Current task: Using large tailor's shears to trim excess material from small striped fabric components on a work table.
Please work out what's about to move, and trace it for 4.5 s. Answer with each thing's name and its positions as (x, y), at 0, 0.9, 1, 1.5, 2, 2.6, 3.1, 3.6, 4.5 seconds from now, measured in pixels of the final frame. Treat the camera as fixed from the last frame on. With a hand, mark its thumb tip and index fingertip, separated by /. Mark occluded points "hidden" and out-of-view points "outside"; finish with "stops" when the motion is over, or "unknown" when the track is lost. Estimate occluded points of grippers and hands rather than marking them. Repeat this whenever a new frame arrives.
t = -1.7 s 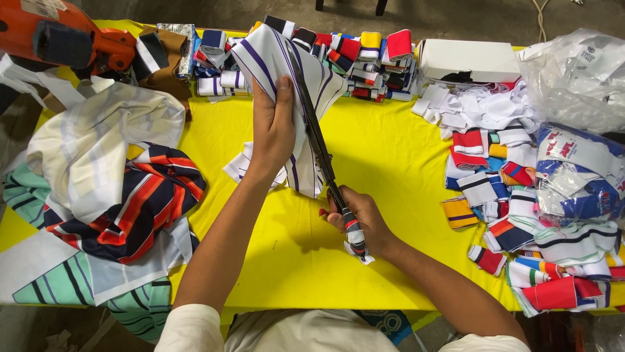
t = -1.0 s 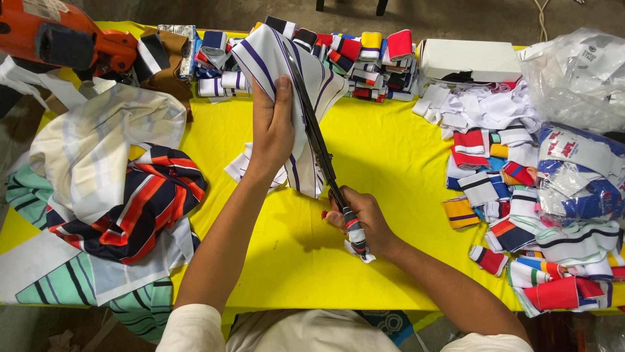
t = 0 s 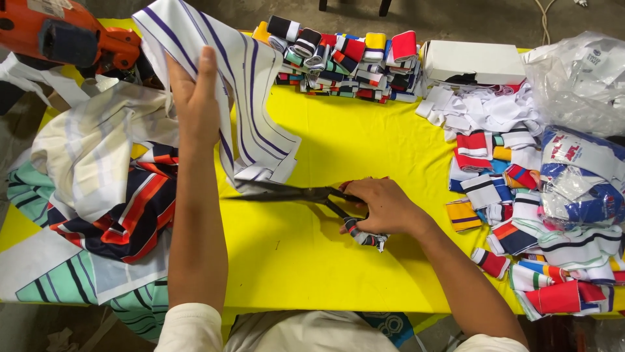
large black tailor's shears: (314, 195) (315, 209) stops
white fabric piece with purple stripes: (234, 83) (328, 113) (335, 122) (332, 108) (302, 104) (378, 144) (404, 130) (342, 145) (338, 120)
left hand: (207, 52)/(179, 27) (321, 113)/(315, 86) (314, 111)/(311, 99) (260, 69)/(276, 82) (301, 92)/(296, 112) (371, 173)/(367, 132) (343, 170)/(352, 115) (337, 134)/(351, 128) (323, 91)/(324, 93)
right hand: (340, 233)/(347, 203) (361, 141)/(357, 128) (378, 129)/(373, 116) (394, 131)/(391, 130) (418, 149)/(406, 134) (381, 125)/(380, 111) (438, 125)/(426, 111) (375, 134)/(372, 100) (386, 100)/(402, 83)

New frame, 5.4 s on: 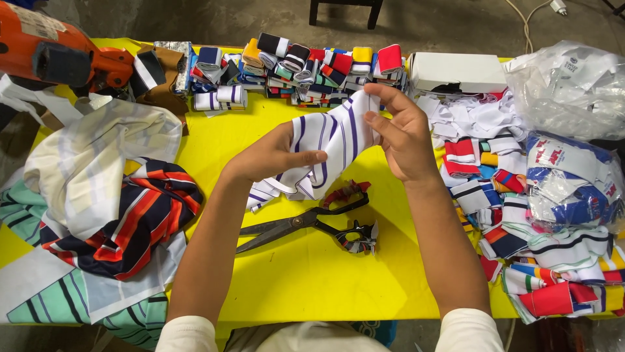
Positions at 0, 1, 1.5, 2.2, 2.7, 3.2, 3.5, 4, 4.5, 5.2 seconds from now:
large black tailor's shears: (306, 219) (308, 219) (308, 216) (337, 173) (349, 145) (335, 161) (337, 161) (321, 165) (304, 163) (296, 163)
white fabric piece with purple stripes: (330, 142) (288, 133) (288, 150) (273, 125) (250, 101) (240, 92) (230, 90) (239, 91) (258, 98) (251, 104)
left hand: (334, 162)/(322, 129) (287, 111)/(270, 100) (273, 133)/(253, 125) (245, 102)/(236, 103) (238, 78)/(222, 75) (236, 80)/(208, 66) (209, 75)/(193, 67) (222, 76)/(204, 65) (264, 97)/(243, 84) (224, 84)/(232, 72)
right hand: (367, 115)/(370, 85) (346, 238)/(337, 208) (354, 225)/(336, 208) (368, 210)/(356, 182) (374, 171)/(364, 182) (362, 188)/(356, 198) (372, 202)/(358, 201) (352, 207)/(341, 204) (322, 204)/(320, 210) (305, 211)/(310, 207)

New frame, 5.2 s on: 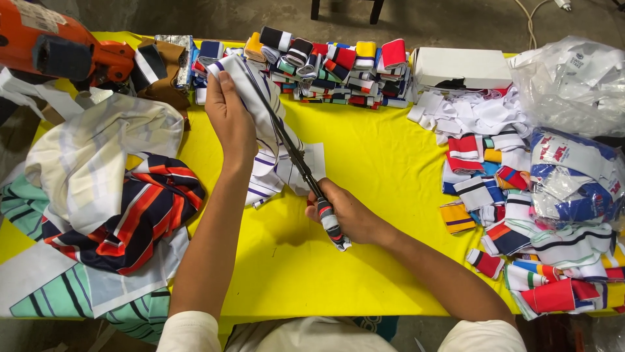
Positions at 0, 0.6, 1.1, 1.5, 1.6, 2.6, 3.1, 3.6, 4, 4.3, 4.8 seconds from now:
white fabric piece with purple stripes: (252, 98) (270, 95) (280, 98) (262, 96) (258, 93) (258, 91) (256, 92) (270, 90) (275, 89) (272, 89) (278, 89)
left hand: (225, 78)/(232, 66) (260, 79)/(241, 67) (269, 85)/(262, 72) (235, 73)/(246, 66) (223, 73)/(230, 58) (216, 73)/(208, 61) (214, 72)/(209, 58) (244, 78)/(239, 53) (252, 85)/(249, 59) (247, 84)/(246, 57) (255, 88)/(254, 61)
right hand: (306, 207)/(311, 202) (307, 205)/(306, 210) (308, 202)/(310, 204) (298, 209)/(300, 204) (304, 215)/(301, 205) (307, 210)/(317, 212) (306, 210)/(322, 212) (309, 212)/(309, 208) (312, 208)/(312, 203) (311, 205)/(315, 207) (312, 206)/(317, 206)

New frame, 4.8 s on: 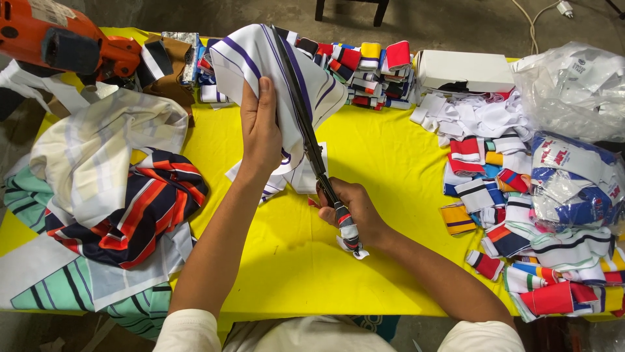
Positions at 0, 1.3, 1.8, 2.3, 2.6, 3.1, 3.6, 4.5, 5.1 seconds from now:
large black tailor's shears: (312, 154) (330, 178) (318, 201) (329, 187) stops
white fabric piece with purple stripes: (285, 88) (238, 90) (254, 85) (336, 137) (381, 115) (383, 99) (405, 106) (352, 113) (349, 106)
left hand: (263, 86)/(263, 60) (189, 62)/(181, 48) (240, 78)/(233, 53) (335, 147)/(346, 113) (342, 165)/(353, 124) (299, 111)/(305, 86) (267, 91)/(267, 78) (357, 96)/(343, 116) (321, 82)/(315, 71)
right hand: (316, 204)/(320, 205) (350, 220)/(374, 204) (358, 225)/(346, 197) (344, 135)/(341, 122) (406, 103)/(393, 95) (441, 71)/(430, 66) (500, 74)/(518, 63) (351, 114)/(357, 83) (365, 100)/(371, 86)

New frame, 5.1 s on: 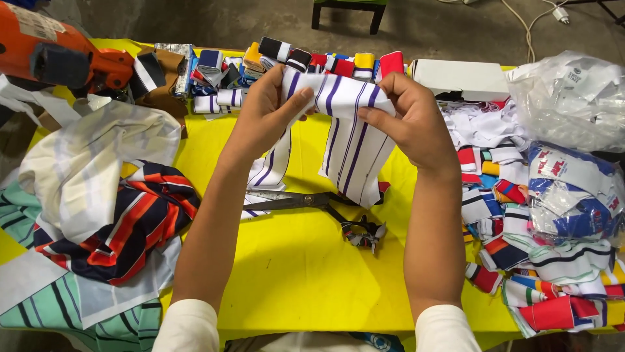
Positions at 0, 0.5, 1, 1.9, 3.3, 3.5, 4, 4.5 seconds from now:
white fabric piece with purple stripes: (342, 117) (334, 113) (334, 119) (332, 110) (327, 128) (330, 127) (327, 124) (329, 118)
left hand: (313, 94)/(308, 83) (303, 80)/(302, 70) (310, 85)/(293, 117) (296, 78)/(306, 79) (329, 135)/(325, 92) (327, 110)/(319, 89) (324, 101)/(314, 82) (308, 91)/(290, 83)
right hand: (358, 112)/(363, 98) (366, 95)/(380, 67) (359, 95)/(368, 71) (373, 87)/(388, 60) (331, 115)/(328, 90) (342, 102)/(349, 80) (331, 127)/(327, 101) (347, 107)/(351, 80)

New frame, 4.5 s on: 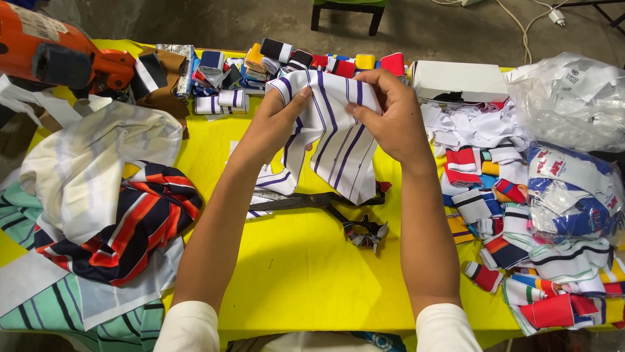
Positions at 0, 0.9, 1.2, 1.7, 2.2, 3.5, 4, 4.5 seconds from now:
large black tailor's shears: (320, 200) (320, 200) (320, 200) (322, 200) (323, 197) (351, 163) (338, 151) (387, 112)
white fabric piece with purple stripes: (330, 119) (323, 108) (299, 108) (296, 100) (297, 98) (263, 75) (261, 72) (261, 82)
left hand: (310, 92)/(291, 84) (293, 73)/(298, 70) (273, 65)/(276, 67) (281, 72)/(268, 63) (283, 75)/(266, 62) (246, 64)/(220, 51) (244, 64)/(215, 51) (221, 65)/(193, 60)
right hand: (349, 108)/(352, 82) (368, 85)/(383, 64) (361, 171)/(359, 153) (371, 222)/(351, 193) (366, 210)/(353, 202) (414, 209)/(373, 187) (375, 208)/(360, 183) (441, 202)/(379, 155)

